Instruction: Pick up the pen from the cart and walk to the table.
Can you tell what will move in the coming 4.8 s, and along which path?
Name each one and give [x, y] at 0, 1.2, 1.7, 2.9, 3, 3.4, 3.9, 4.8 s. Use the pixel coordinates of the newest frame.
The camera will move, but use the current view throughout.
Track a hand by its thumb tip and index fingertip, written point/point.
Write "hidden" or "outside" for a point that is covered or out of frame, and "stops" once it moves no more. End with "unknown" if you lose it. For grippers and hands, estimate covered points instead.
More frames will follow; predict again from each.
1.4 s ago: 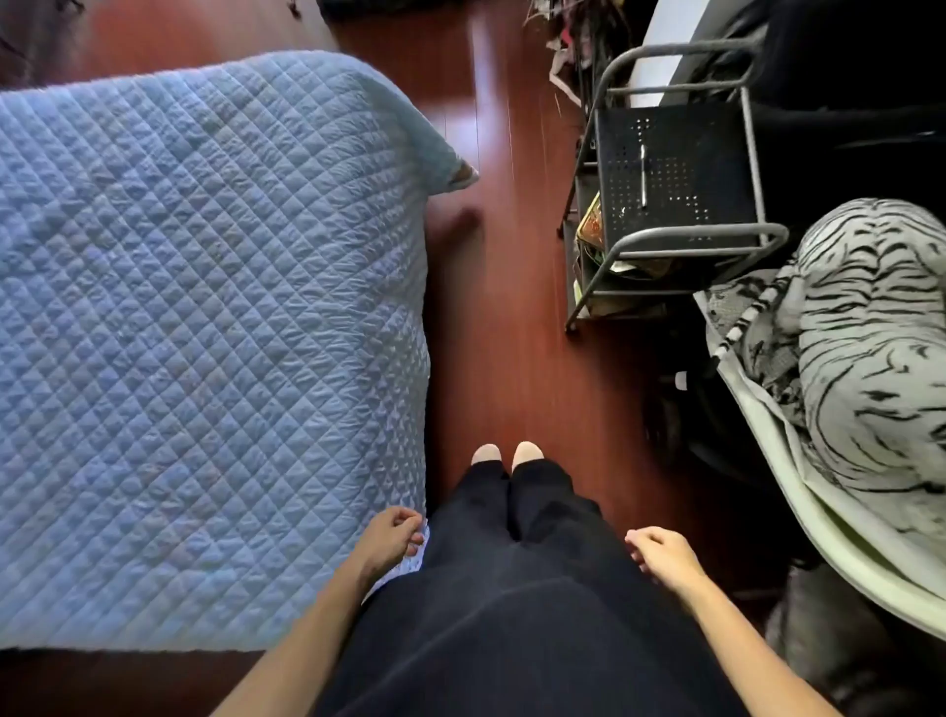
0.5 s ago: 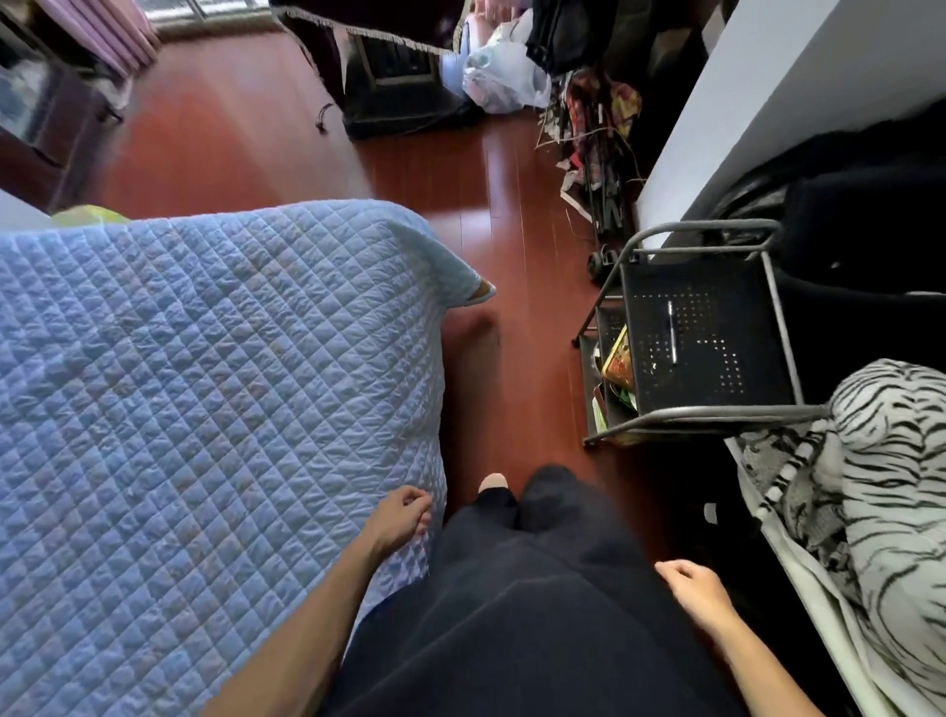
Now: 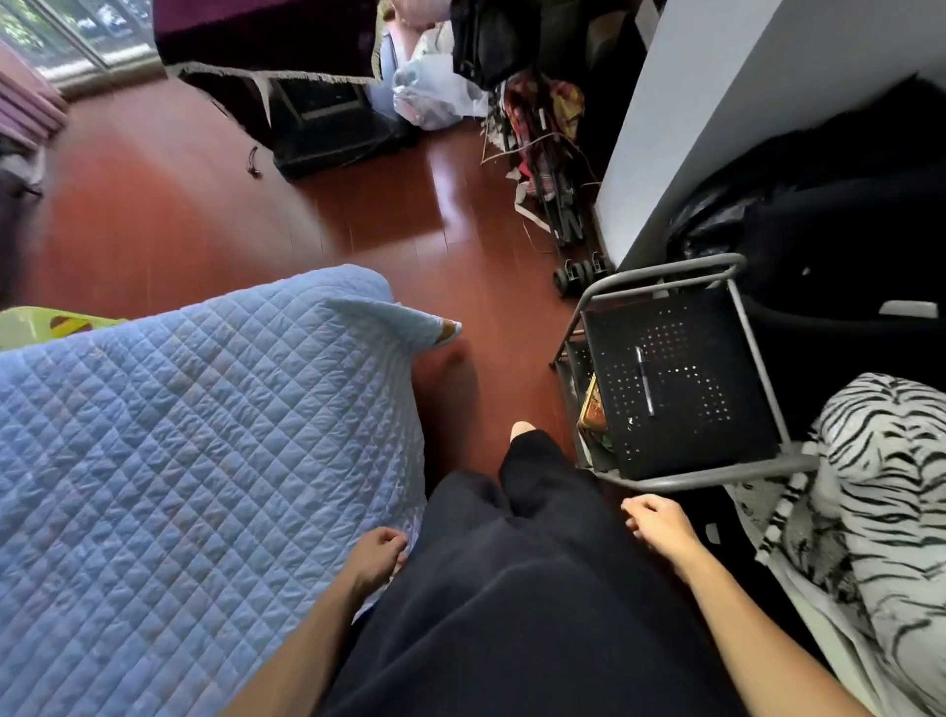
pen barrel with black grip: [646, 386] [646, 381] [641, 384] [556, 320] [542, 298] [475, 194] [409, 79] outside
clear pen cap with clip: [639, 355] [640, 353] [638, 357] [543, 287] [528, 261] [461, 160] [394, 54] outside
left hand: [397, 547]/[399, 564] [469, 403]/[467, 413] [474, 404]/[473, 413] [384, 426]/[392, 430] [371, 421]/[377, 424] [323, 319]/[327, 319] [284, 150]/[293, 155] [179, 39]/[182, 34]
right hand: [626, 513]/[621, 524] [643, 373]/[655, 372] [639, 378]/[647, 379] [549, 315]/[550, 315] [535, 289]/[534, 291] [466, 181]/[463, 185] [401, 66]/[396, 70] outside

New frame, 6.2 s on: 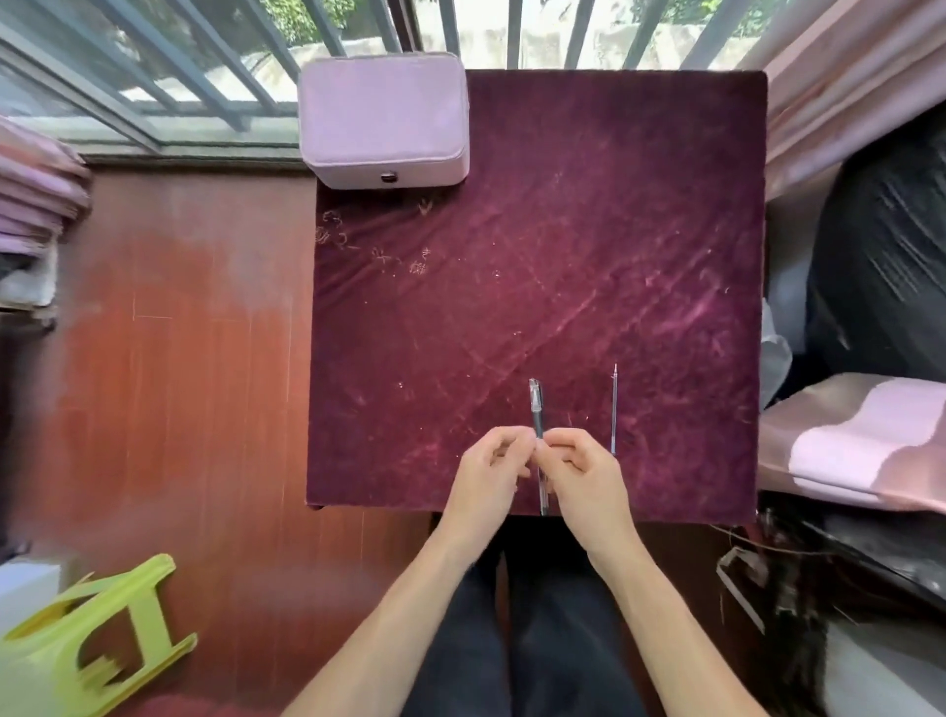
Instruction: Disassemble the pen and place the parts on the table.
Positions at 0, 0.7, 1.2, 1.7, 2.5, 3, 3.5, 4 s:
pen barrel with black grip: [541, 455] [510, 441] [492, 453] [492, 432] [497, 430] [509, 395] [506, 407] [509, 408]
clear pen cap with clip: [535, 395] [510, 389] [507, 412] [506, 395] [509, 395] [522, 358] [542, 302] [544, 307]
left hand: [526, 439]/[541, 440] [504, 411]/[527, 415] [495, 422]/[518, 430] [502, 408]/[512, 432] [503, 410]/[517, 429] [516, 378]/[532, 384] [511, 379]/[530, 367] [515, 379]/[532, 370]
right hand: [533, 443]/[536, 443] [518, 435]/[525, 429] [515, 397]/[505, 401] [512, 394]/[498, 401] [514, 394]/[501, 401] [527, 362]/[524, 362] [542, 289]/[546, 289] [546, 291]/[550, 293]

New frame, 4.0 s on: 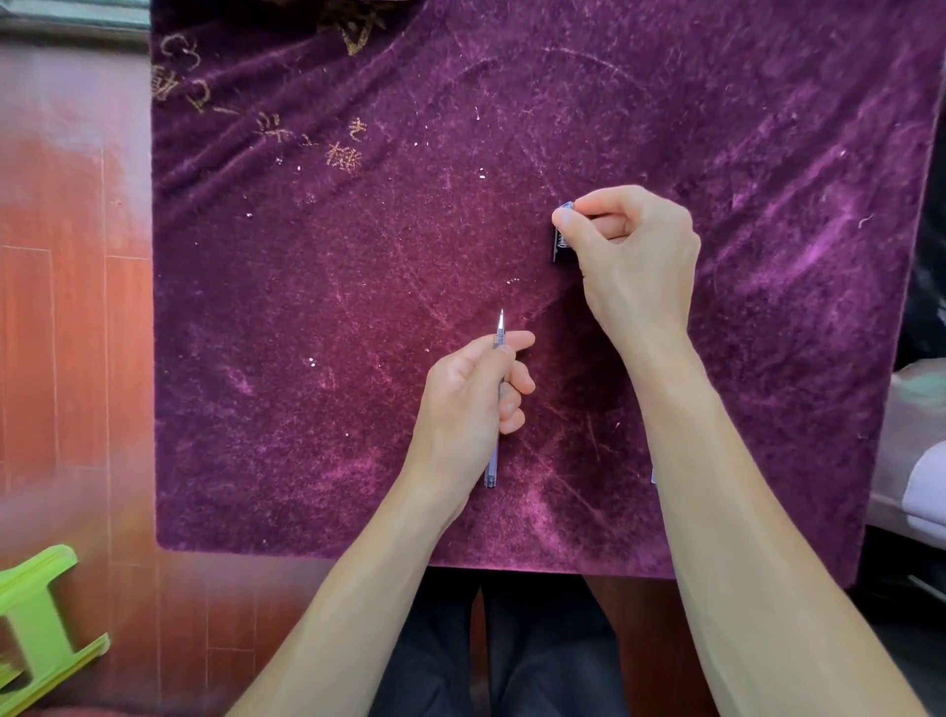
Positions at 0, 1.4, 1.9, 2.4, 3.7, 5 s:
pen barrel with black grip: [495, 407] [494, 462] [495, 471] [496, 474] [504, 477] [510, 471]
small metal pen tip cone: [501, 321] [521, 387] [519, 396] [516, 406] [524, 390] [546, 350]
left hand: [508, 356]/[537, 341] [504, 421]/[523, 422] [504, 427]/[528, 442] [500, 428]/[513, 431] [510, 421]/[520, 427] [514, 418]/[521, 419]
right hand: [569, 202]/[573, 208] [515, 401]/[512, 406] [523, 404]/[514, 403] [524, 395]/[517, 399] [539, 394]/[512, 392] [555, 360]/[532, 359]

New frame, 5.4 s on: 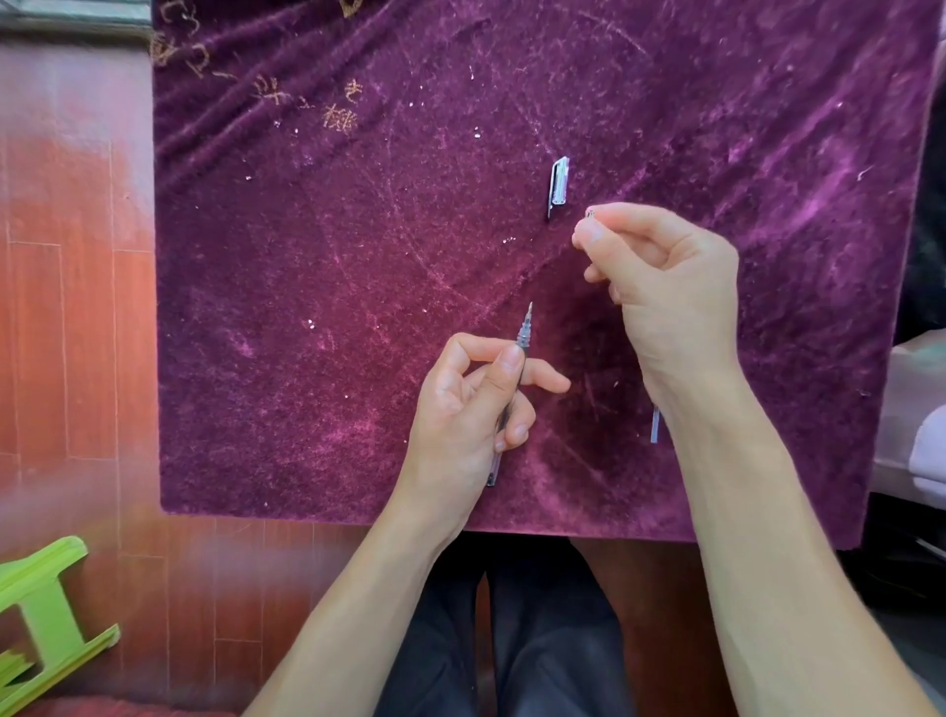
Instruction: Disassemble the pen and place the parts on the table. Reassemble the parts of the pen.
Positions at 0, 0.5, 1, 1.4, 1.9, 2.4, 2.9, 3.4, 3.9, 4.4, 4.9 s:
pen barrel with black grip: [507, 407] [514, 364] [511, 375] [486, 415] [455, 432] [465, 425] [477, 428] [487, 428] [493, 431] [478, 438] [461, 432]
small metal pen tip cone: [588, 214] [585, 168] [597, 174] stops
thin pen ink refill: [529, 313] [537, 272] [531, 280] [507, 315] [469, 211] [431, 255] stops
thin pen ink refill: [655, 421] [655, 421] [655, 421] [655, 421] [655, 421] [655, 421] [655, 421] [655, 421] [671, 380] [621, 339] [541, 338]
left hand: [511, 352]/[514, 358] [525, 310]/[525, 325] [514, 322]/[518, 329] [487, 354]/[495, 364] [455, 401]/[459, 411] [467, 385]/[472, 395] [482, 378]/[485, 389] [493, 373]/[496, 385] [500, 374]/[503, 385] [480, 388]/[490, 394] [466, 387]/[485, 385]
right hand: [586, 227]/[590, 219] [589, 168]/[591, 150] [611, 189]/[624, 160] [503, 318]/[500, 330] [503, 184]/[493, 200] [495, 238]/[489, 231] [677, 287]/[671, 285] [649, 304]/[665, 316] [646, 301]/[663, 323] [693, 254]/[678, 271] [627, 288]/[611, 294]

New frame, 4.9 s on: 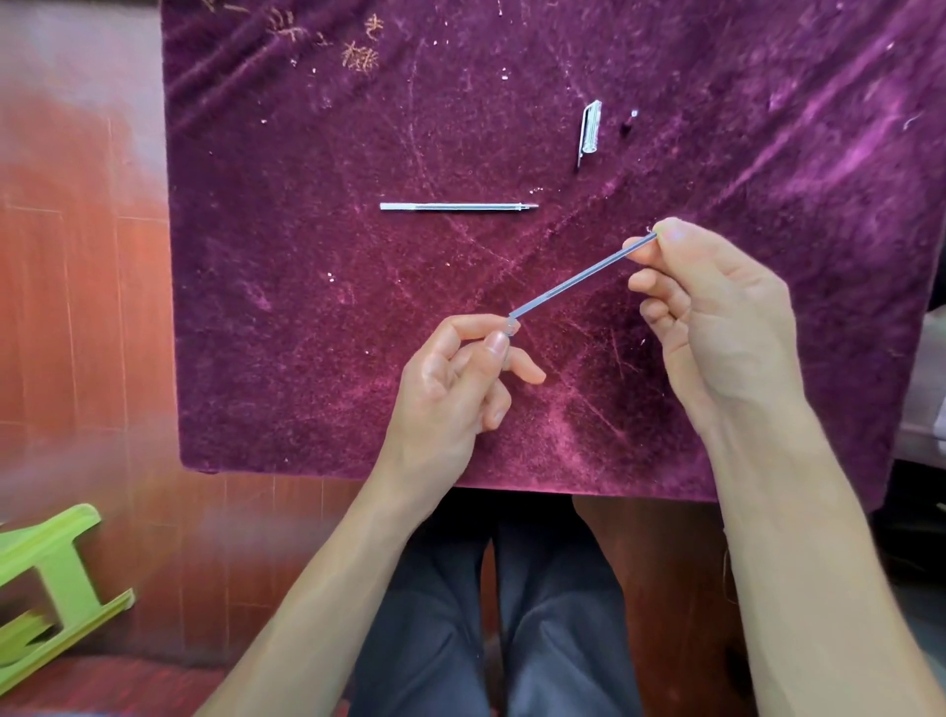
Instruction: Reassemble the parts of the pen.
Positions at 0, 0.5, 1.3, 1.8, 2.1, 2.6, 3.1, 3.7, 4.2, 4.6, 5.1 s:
pen barrel with black grip: [488, 384] [491, 392] [507, 393] [511, 388] [513, 385] [515, 369] [528, 332] [526, 332] [515, 360] [512, 374] [510, 398]
small metal pen tip cone: [631, 117] [631, 117] [631, 117] [631, 117] [631, 117] [631, 117] [631, 117] [598, 184] [553, 251] [537, 292] [534, 311]
thin pen ink refill: [587, 272] [580, 269] [527, 295] [526, 305] [531, 302] [539, 259] [569, 192] [568, 194] [550, 258] hidden hidden
left hand: [493, 339]/[513, 337] [505, 348]/[519, 349] [513, 331]/[536, 327] [513, 326]/[535, 325] [514, 322]/[539, 321] [518, 306]/[541, 303] [529, 275]/[550, 270] [533, 271]/[551, 270] [520, 304]/[537, 306] [518, 318]/[543, 320] [515, 333]/[541, 336]
right hand: [663, 235]/[645, 242] [666, 189]/[652, 195] [565, 245]/[555, 248] [550, 281]/[537, 282] [548, 291]/[533, 294] [599, 242]/[618, 268] [638, 121]/[638, 112] [611, 179]/[599, 180] [568, 240]/[551, 246] [550, 283]/[536, 291] [541, 308]/[527, 322]

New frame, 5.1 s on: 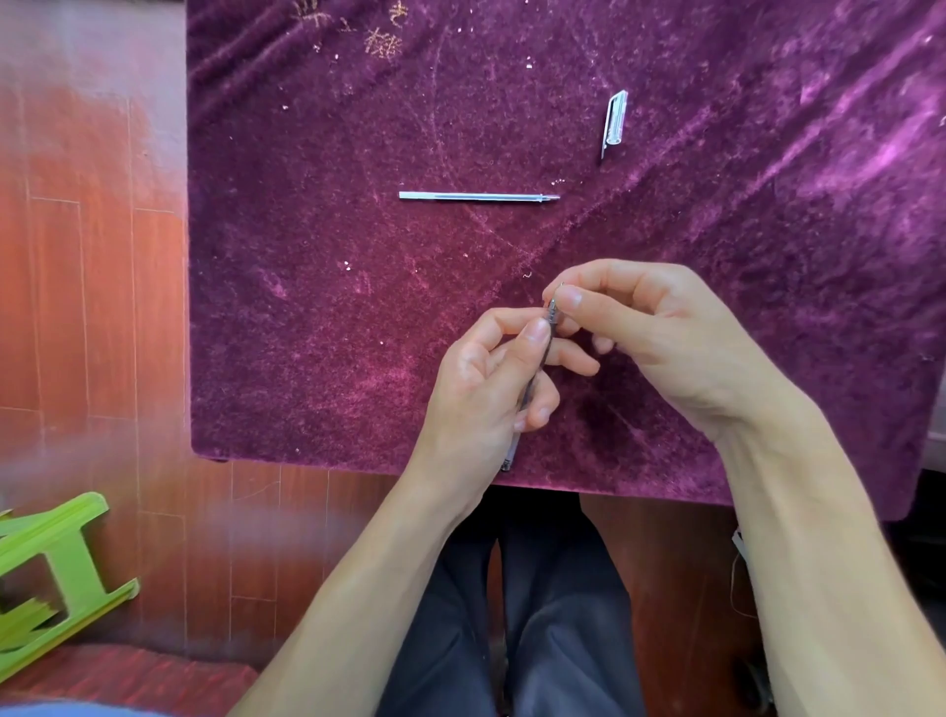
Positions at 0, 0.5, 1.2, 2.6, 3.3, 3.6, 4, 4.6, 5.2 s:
pen barrel with black grip: [528, 390] [530, 397] [541, 367] [535, 339] [522, 328] [528, 323] [527, 346] [532, 352] [545, 346]
clear pen cap with clip: [615, 120] [615, 120] [615, 120] [615, 120] [616, 120] [616, 146] [592, 222] [571, 250] [573, 264]
small metal pen tip cone: [554, 302] [555, 297] [561, 286] [551, 255] [539, 238] [553, 228] [562, 257] hidden hidden
left hand: [535, 324]/[561, 328] [538, 328]/[565, 339] [545, 306]/[568, 313] [548, 296]/[548, 287] [530, 283]/[538, 268] [533, 291]/[541, 275] [532, 316]/[545, 299] [538, 312]/[546, 309] [551, 306]/[551, 325]
right hand: [562, 299]/[548, 313] [563, 301]/[543, 314] [566, 272]/[547, 283] [576, 237]/[565, 241] [601, 107]/[622, 90] [625, 132]/[612, 117] [612, 206]/[602, 184] [587, 234]/[582, 215] [573, 252]/[579, 233]

